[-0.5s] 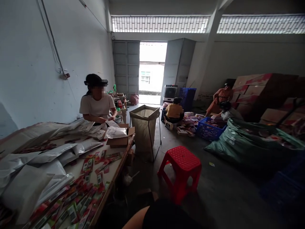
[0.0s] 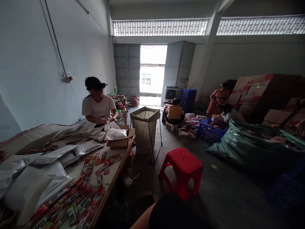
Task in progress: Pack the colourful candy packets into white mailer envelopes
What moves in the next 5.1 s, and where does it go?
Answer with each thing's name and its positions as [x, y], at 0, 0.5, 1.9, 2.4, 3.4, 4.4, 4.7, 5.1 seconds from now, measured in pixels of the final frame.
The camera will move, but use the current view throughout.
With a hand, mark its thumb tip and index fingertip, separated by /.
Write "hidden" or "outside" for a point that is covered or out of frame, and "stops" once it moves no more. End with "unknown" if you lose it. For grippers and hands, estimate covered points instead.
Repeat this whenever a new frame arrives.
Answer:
white mailer envelope: hidden outside outside [48, 161] stops

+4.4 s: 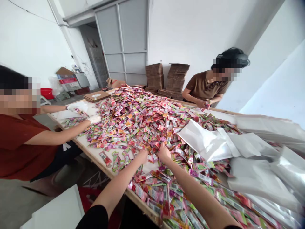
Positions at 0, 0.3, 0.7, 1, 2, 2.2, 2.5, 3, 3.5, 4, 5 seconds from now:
handful of colourful candy packets: [162, 144] [165, 144] [150, 155] [151, 137] [143, 150] [169, 147] [166, 145] [187, 134] [171, 140] [179, 136] [241, 190]
left hand: [147, 158]/[149, 156] [141, 150]/[143, 144] [137, 149]/[140, 147] [128, 142]/[125, 139] [134, 157]/[136, 155] [137, 143]/[136, 139] [140, 148]/[141, 144] [136, 141]/[135, 138] [143, 157]/[141, 153] [137, 150]/[136, 142] [153, 148]/[148, 148]

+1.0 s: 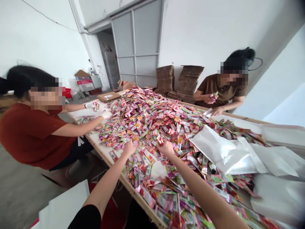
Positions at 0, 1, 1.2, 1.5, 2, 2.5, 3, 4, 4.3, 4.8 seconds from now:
handful of colourful candy packets: [160, 141] [152, 154] [180, 154] [176, 151] [202, 142] [182, 146] [191, 143] [272, 216] [256, 205] [231, 190]
left hand: [137, 144]/[134, 141] [142, 161]/[144, 158] [146, 146]/[145, 142] [149, 151]/[149, 147] [145, 144]/[144, 141] [151, 161]/[149, 157] [145, 154]/[145, 145] [163, 153]/[158, 152] [199, 182]/[192, 181] [223, 196]/[214, 188]
right hand: [159, 146]/[160, 144] [154, 162]/[154, 157] [177, 156]/[177, 154] [178, 154]/[177, 150] [192, 143]/[194, 142] [176, 151]/[183, 147] [190, 149]/[192, 147] [253, 217]/[257, 213] [244, 203]/[247, 198] [228, 195]/[226, 188]

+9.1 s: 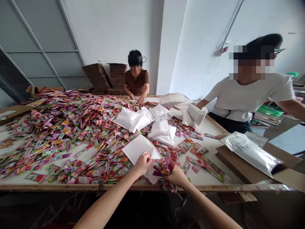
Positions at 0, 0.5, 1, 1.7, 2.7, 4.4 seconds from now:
handful of colourful candy packets: [167, 169] [160, 164] hidden hidden hidden hidden
white mailer envelope: [141, 153] [138, 156] [138, 149] [133, 149] [146, 137] [153, 149]
left hand: [151, 160]/[151, 164] [155, 161]/[158, 164] [156, 162]/[159, 162] [144, 162]/[143, 156] [140, 159]/[140, 157] [158, 166]/[160, 173]
right hand: [166, 176]/[165, 168] [161, 172]/[160, 169] [157, 168]/[160, 165] [149, 168]/[152, 163] [149, 156]/[147, 157] [157, 159]/[155, 160]

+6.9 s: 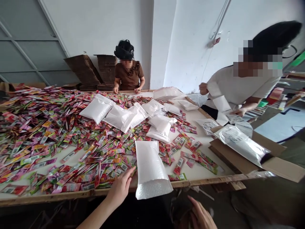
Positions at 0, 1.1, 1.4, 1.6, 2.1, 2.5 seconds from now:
white mailer envelope: [151, 169] [124, 181] [148, 138] [157, 121] stops
left hand: [130, 180]/[137, 169] [143, 175]/[144, 175] [115, 169]/[117, 168] [104, 152]/[107, 149] [116, 159]/[120, 158] [107, 150]/[108, 148]
right hand: [190, 207]/[184, 192] [157, 151]/[159, 155] unknown

